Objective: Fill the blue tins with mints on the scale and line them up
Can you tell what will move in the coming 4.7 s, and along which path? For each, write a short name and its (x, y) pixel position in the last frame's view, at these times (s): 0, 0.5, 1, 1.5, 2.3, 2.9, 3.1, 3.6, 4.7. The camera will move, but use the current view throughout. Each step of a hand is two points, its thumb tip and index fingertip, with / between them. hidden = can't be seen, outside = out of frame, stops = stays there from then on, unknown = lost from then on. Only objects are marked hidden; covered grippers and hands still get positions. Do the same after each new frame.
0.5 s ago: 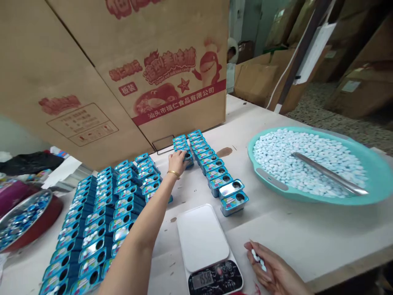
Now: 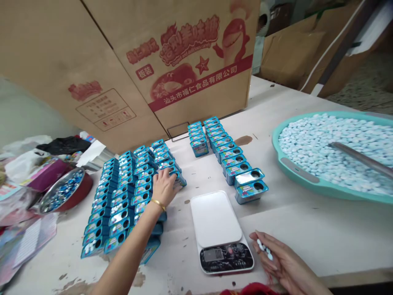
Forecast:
blue mint tin: (177, 175) (219, 210) (214, 212) (214, 212) (212, 212) (204, 161) (201, 152) (204, 153) (204, 153)
blue mint tin: (166, 166) (166, 166) (166, 166) (166, 166) (166, 166) (166, 166) (166, 166) (175, 174) (217, 215)
handful of white mints: (265, 249) (279, 268) (278, 263) (263, 230) hidden hidden hidden hidden (282, 266)
left hand: (181, 182)/(177, 178) (220, 214)/(216, 210) (189, 216)/(185, 209) (187, 234)/(186, 229) (207, 226)/(203, 205) (200, 163)/(201, 151) (199, 154)/(201, 147) (177, 177)/(177, 177) (180, 228)/(178, 227)
right hand: (257, 234)/(253, 237) (273, 257)/(266, 249) (276, 263)/(268, 254) (253, 234)/(251, 227) (224, 205)/(226, 206) (260, 226)/(255, 229) (261, 229)/(257, 232) (263, 237)/(258, 233) (276, 258)/(271, 254)

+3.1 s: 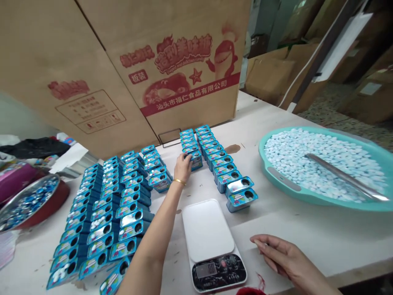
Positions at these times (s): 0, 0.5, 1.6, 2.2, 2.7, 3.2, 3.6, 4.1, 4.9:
blue mint tin: (160, 183) (167, 181) (212, 227) (210, 226) (206, 228) (200, 224) (207, 228) (207, 224) (209, 226)
handful of white mints: hidden hidden (278, 279) (237, 249) (229, 258) (224, 241) (232, 240) (256, 257) (275, 279)
left hand: (192, 162)/(194, 155) (170, 186)/(169, 186) (172, 243)/(170, 241) (212, 242)/(205, 217) (207, 244)/(221, 245) (200, 242)/(213, 246) (202, 235)/(210, 224) (209, 235)/(200, 214) (175, 232)/(177, 221)
right hand: (256, 240)/(250, 243) (258, 249)/(252, 244) (272, 270)/(266, 267) (239, 229)/(232, 240) (224, 224)/(223, 230) (217, 222)/(215, 228) (227, 219)/(226, 226) (249, 239)/(245, 242) (266, 257)/(258, 259)

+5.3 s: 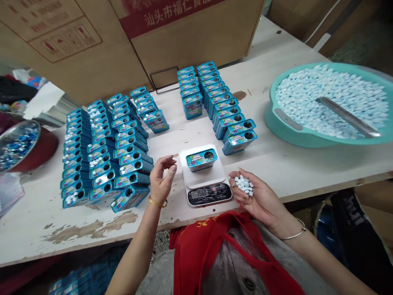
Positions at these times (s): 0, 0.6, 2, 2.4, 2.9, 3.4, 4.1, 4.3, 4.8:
handful of white mints: (244, 185) (224, 175) (238, 176) (244, 192) (256, 215) (244, 205) (242, 184) (242, 185) (255, 201)
left hand: (175, 167)/(173, 157) (198, 166)/(208, 161) (200, 165)/(195, 154) (202, 182)/(200, 168) (251, 216)/(247, 210) (236, 203)/(236, 201) (216, 157)/(217, 153) (209, 155)/(212, 152) (250, 202)/(251, 196)
right hand: (238, 171)/(232, 175) (221, 162)/(219, 165) (234, 164)/(229, 165) (241, 182)/(235, 176) (248, 203)/(251, 199) (237, 190)/(236, 187) (239, 173)/(232, 167) (240, 175)/(232, 168) (247, 189)/(244, 182)

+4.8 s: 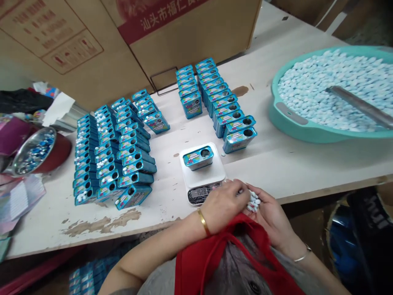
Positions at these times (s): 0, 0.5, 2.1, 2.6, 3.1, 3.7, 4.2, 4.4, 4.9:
blue mint tin: (198, 157) (198, 157) (198, 157) (198, 157) (198, 157) (189, 109) stops
blue mint tin: (157, 123) (157, 123) (157, 123) (157, 123) (157, 123) (157, 123) (154, 122) (155, 123) (204, 156)
handful of white mints: (253, 201) (254, 207) (268, 192) (287, 199) (275, 196) (260, 193) (252, 191) (252, 194) (254, 201)
left hand: (247, 202)/(248, 196) (247, 206)/(249, 200) (232, 165)/(228, 158) (257, 183)/(251, 184) (268, 206)/(262, 179) (187, 114)/(188, 103) (158, 122)/(155, 118) (160, 124)/(160, 125) (208, 160)/(204, 156)
right hand: (245, 189)/(241, 181) (245, 193)/(244, 187) (266, 183)/(259, 173) (285, 194)/(277, 179) (251, 191)/(251, 185) (252, 180)/(249, 175) (245, 180)/(243, 175) (245, 182)/(242, 178) (247, 188)/(242, 184)

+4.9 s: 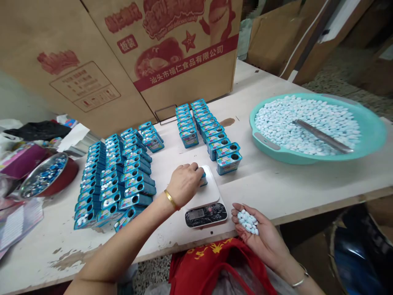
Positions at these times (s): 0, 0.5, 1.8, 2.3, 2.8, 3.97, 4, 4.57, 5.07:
blue mint tin: (201, 178) (195, 179) (201, 180) (188, 176) (185, 177) (188, 178) (189, 177) (192, 181) (192, 181)
handful of white mints: (248, 221) (246, 224) (215, 193) (208, 191) (208, 190) (259, 163) (270, 154) hidden hidden
left hand: (204, 181)/(200, 178) (165, 183)/(164, 178) (196, 186)/(199, 174) (190, 190)/(201, 187) (188, 190)/(197, 189) (190, 185)/(185, 170) (190, 186)/(184, 170) (168, 194)/(167, 188) (174, 196)/(176, 194)
right hand: (241, 208)/(236, 204) (236, 210)/(233, 209) (211, 180)/(209, 183) (203, 176)/(199, 179) (203, 177)/(200, 180) (257, 151)/(249, 150) (266, 142)/(257, 142) (307, 118)/(300, 121) (269, 136)/(266, 144)

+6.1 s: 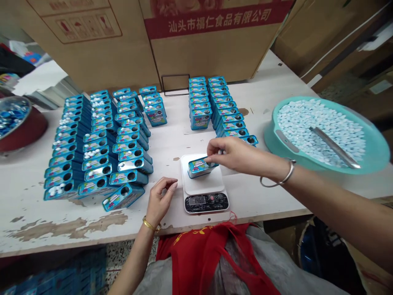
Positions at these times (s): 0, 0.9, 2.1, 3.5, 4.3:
blue mint tin: (201, 167) (201, 167) (201, 167) (198, 161) (196, 126)
left hand: (176, 185)/(178, 184) (174, 185)/(175, 184) (178, 180)/(178, 179) (212, 162)/(211, 146) (161, 109)/(158, 105)
right hand: (207, 159)/(211, 159) (214, 162)/(203, 157) (251, 172)/(246, 171) (243, 181)/(236, 181) (243, 180)/(235, 181)

